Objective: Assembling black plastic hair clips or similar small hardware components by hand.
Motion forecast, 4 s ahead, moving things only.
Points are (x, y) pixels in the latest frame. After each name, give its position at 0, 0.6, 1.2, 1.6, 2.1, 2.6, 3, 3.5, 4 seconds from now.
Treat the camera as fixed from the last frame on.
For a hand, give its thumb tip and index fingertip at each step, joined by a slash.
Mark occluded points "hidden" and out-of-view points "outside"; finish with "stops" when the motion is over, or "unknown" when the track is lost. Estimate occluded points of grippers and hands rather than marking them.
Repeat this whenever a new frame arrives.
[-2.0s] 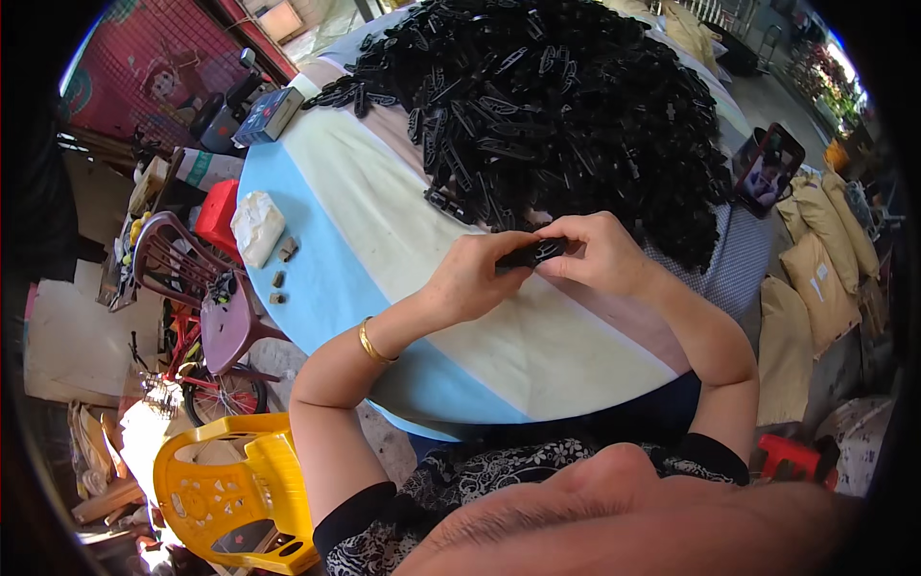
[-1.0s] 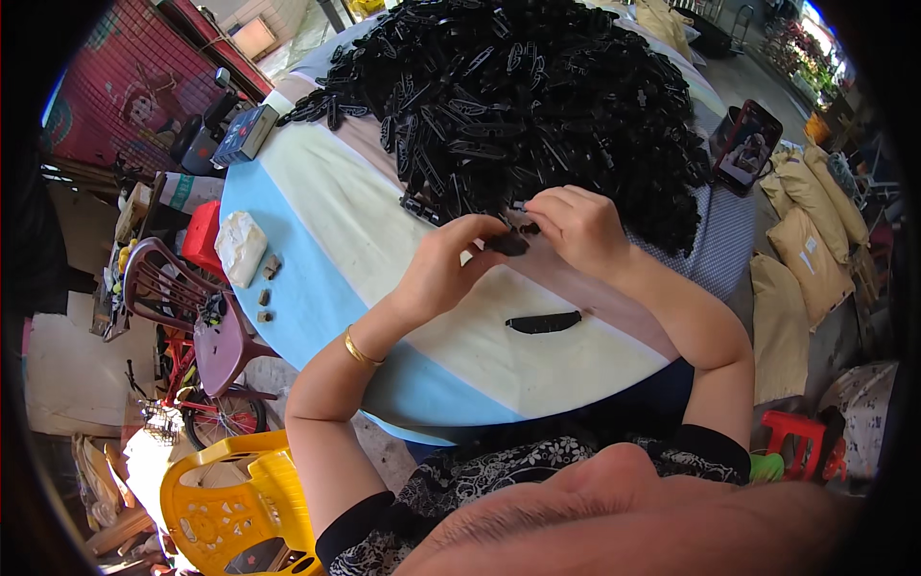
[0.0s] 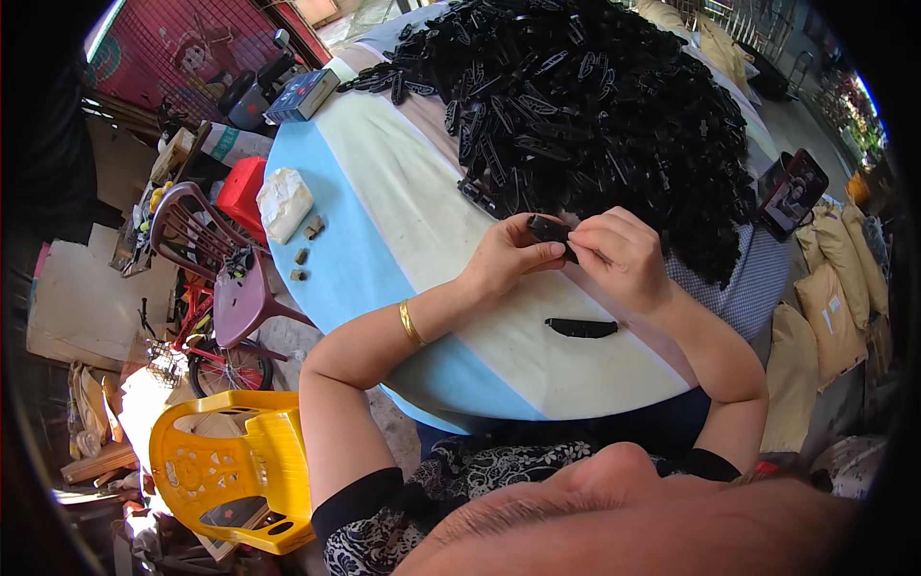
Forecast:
black plastic hair clip: (553, 235) (550, 249) (563, 258) (564, 296) stops
black plastic hair clip: hidden hidden hidden hidden (545, 212) (555, 236) (549, 232) (551, 248) (558, 249)
left hand: (557, 247)/(560, 223) (540, 222)/(566, 229) (552, 280)/(565, 248) (548, 280)/(558, 258) (531, 210)/(539, 192) (549, 244)/(555, 216) (554, 249)/(559, 220) (544, 225)/(563, 238) (554, 271)/(565, 247)
right hand: (578, 244)/(579, 237) (577, 255)/(574, 249) (568, 272)/(569, 244) (582, 236)/(576, 225) (581, 231)/(586, 224) (580, 234)/(589, 224) (579, 242)/(579, 238) (586, 254)/(576, 248) (572, 261)/(571, 236)

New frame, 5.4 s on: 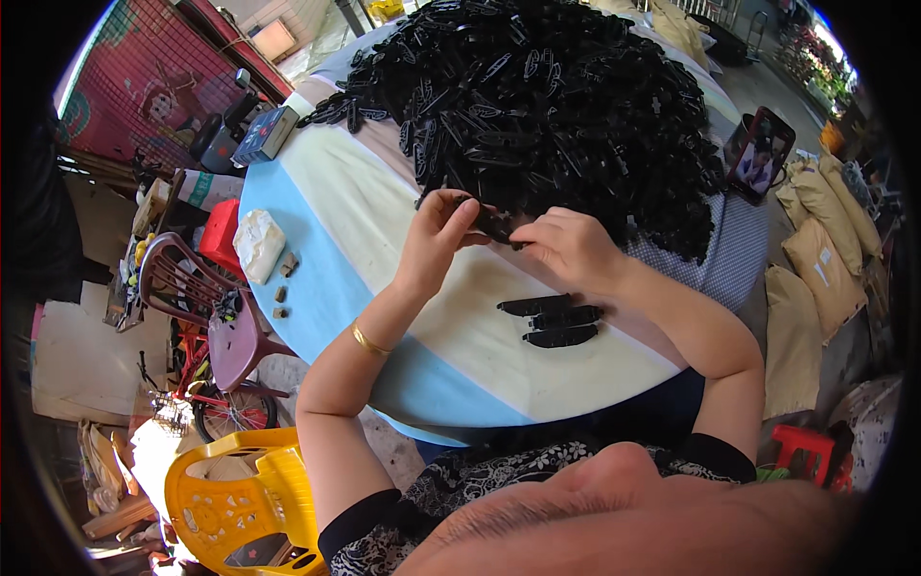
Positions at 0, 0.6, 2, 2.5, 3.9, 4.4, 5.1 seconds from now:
black plastic hair clip: (492, 225) (508, 239) (513, 260) (526, 283) stops
black plastic hair clip: hidden hidden hidden hidden (487, 243) (497, 236) (520, 310)
left hand: (472, 204)/(472, 196) (514, 246)/(515, 220) (521, 280)/(525, 250) (520, 296)/(519, 279) (522, 265)/(515, 246) (510, 257)/(507, 236) (524, 297)/(527, 270)
right hand: (525, 256)/(514, 241) (539, 237)/(537, 231) (533, 270)/(531, 241) (523, 236)/(509, 217) (531, 248)/(527, 235) (528, 256)/(523, 239) (565, 234)/(563, 211)

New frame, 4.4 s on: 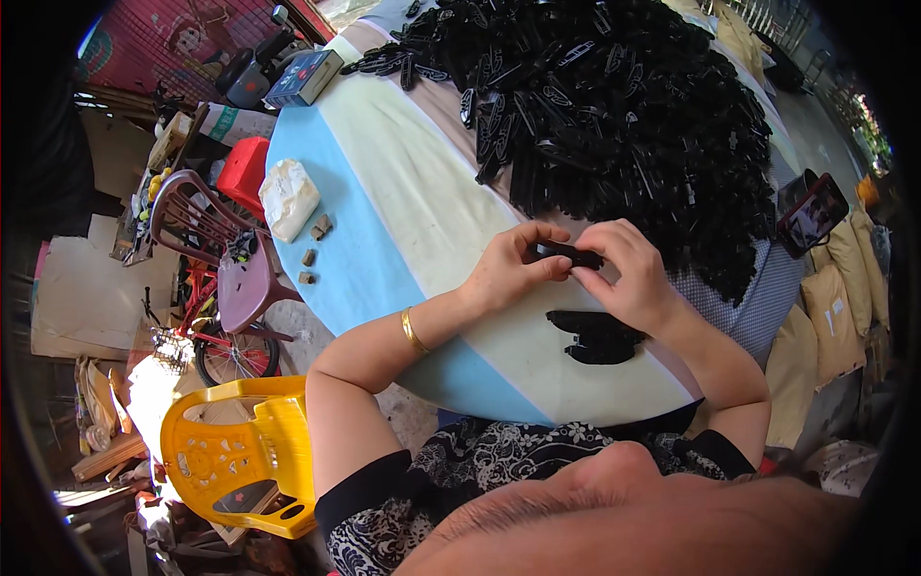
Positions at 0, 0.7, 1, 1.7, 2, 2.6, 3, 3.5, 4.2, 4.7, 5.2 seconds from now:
black plastic hair clip: (570, 255) (583, 351) stops
black plastic hair clip: hidden hidden hidden (576, 227) (590, 247) (583, 259) (581, 236) (583, 243) (551, 294) stops
black plastic hair clip: hidden hidden hidden hidden hidden hidden hidden hidden hidden (530, 180) (587, 234)
left hand: (566, 265)/(562, 238) (572, 308)/(579, 280) (538, 215)/(536, 182) (566, 236)/(573, 218) (575, 242)/(589, 232) (571, 247)/(592, 245) (580, 259)/(587, 229) (576, 248)/(574, 213) (567, 258)/(548, 249) (527, 191)/(519, 169) (579, 243)/(581, 219)
right hand: (584, 268)/(584, 251) (620, 248)/(622, 224) (602, 246)/(607, 242) (620, 226)/(620, 210) (608, 244)/(609, 236) (609, 252)/(606, 251) (607, 247)/(610, 242) (593, 256)/(598, 220) (595, 277)/(588, 265) (593, 264)/(602, 252) (618, 243)/(617, 238)

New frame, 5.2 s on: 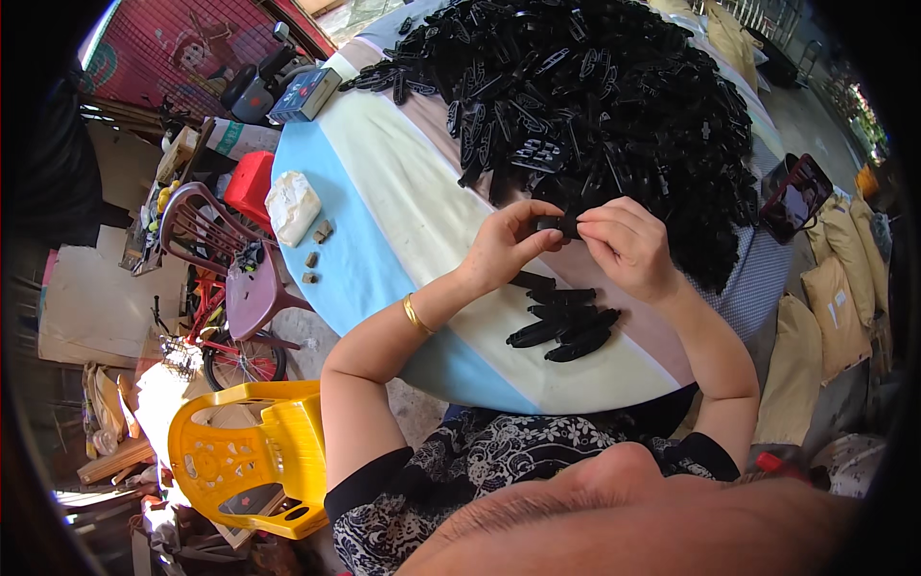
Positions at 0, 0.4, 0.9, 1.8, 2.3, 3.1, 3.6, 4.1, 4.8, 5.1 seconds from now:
black plastic hair clip: (558, 226) (559, 233) (569, 265) (586, 301) stops
black plastic hair clip: hidden hidden hidden (569, 187) (574, 209) (564, 236) (575, 235) (589, 283) (615, 326) (615, 326)
black plastic hair clip: hidden hidden hidden hidden hidden hidden hidden hidden (555, 204) (570, 229)
left hand: (554, 237)/(557, 215) (553, 243)/(552, 213) (562, 279)/(572, 253) (559, 202)/(561, 174) (573, 223)/(576, 200) (565, 205)/(577, 219) (565, 257)/(579, 228) (575, 302)/(594, 273) (549, 209)/(553, 185) (584, 248)/(584, 224)
right hand: (589, 233)/(586, 228) (569, 249)/(571, 213) (600, 250)/(594, 227) (612, 209)/(618, 198) (597, 217)/(604, 205) (589, 239)/(586, 225) (585, 256)/(582, 226) (616, 246)/(610, 232) (603, 232)/(619, 218) (596, 232)/(604, 225)

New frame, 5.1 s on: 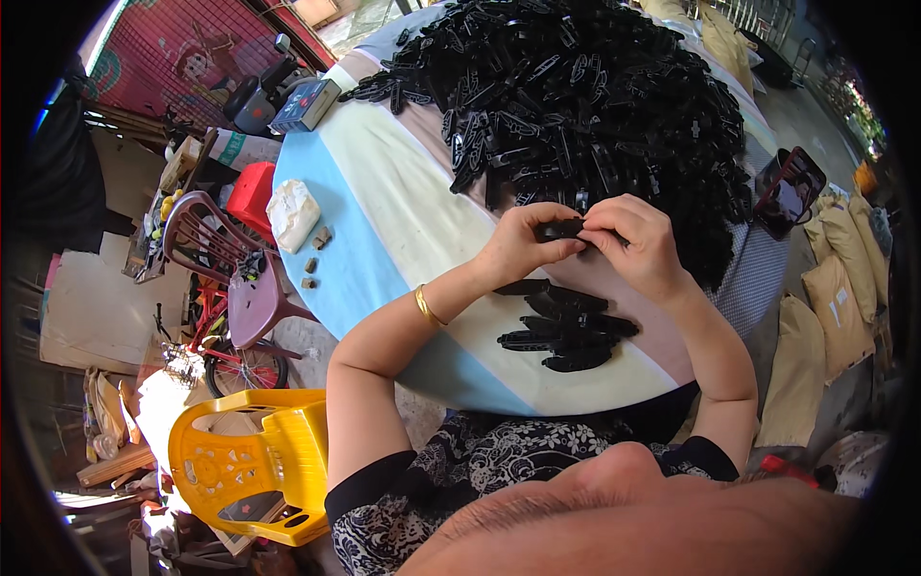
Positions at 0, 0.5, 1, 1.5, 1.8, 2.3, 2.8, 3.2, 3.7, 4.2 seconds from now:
black plastic hair clip: (561, 229) (565, 211) (552, 243) (557, 234) (584, 238) (606, 284) stops
black plastic hair clip: hidden hidden hidden hidden hidden hidden (559, 223) (560, 228) (564, 230) (578, 234)
left hand: (576, 248)/(576, 226) (567, 218)/(571, 201) (562, 216)/(569, 241) (564, 256)/(569, 237) (567, 259)/(577, 228) (588, 263)/(595, 228) (550, 232)/(555, 208) (566, 242)/(571, 218) (568, 232)/(573, 218) (567, 248)/(571, 222)
right hand: (586, 232)/(594, 224) (597, 219)/(599, 214) (591, 247)/(584, 236) (585, 243)/(579, 224) (585, 252)/(583, 225) (622, 239)/(620, 230) (605, 222)/(610, 215) (583, 234)/(593, 221) (595, 238)/(587, 228) (591, 248)/(589, 225)

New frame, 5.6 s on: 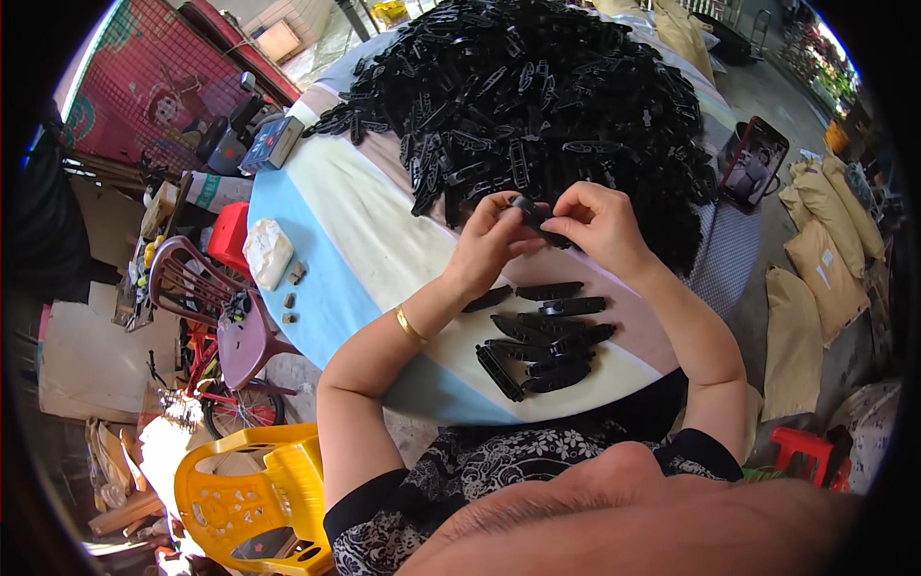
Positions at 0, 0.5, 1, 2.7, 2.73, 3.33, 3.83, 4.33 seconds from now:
black plastic hair clip: (535, 219) (529, 217) (532, 227) (553, 294) stops
black plastic hair clip: hidden hidden hidden (530, 225) (529, 226) (537, 213) (526, 244) (533, 233)
left hand: (515, 210)/(519, 196) (525, 227)/(525, 201) (532, 241)/(528, 210) (542, 241)/(540, 219) (542, 241)/(540, 219) (522, 208)/(531, 192) (529, 219)/(541, 232) (529, 246)/(534, 226)
right hand: (546, 224)/(559, 214) (554, 220)/(556, 216) (538, 247)/(538, 224) (555, 224)/(555, 216) (552, 226)/(553, 219) (558, 213)/(561, 208) (560, 240)/(548, 234) (550, 240)/(541, 220)

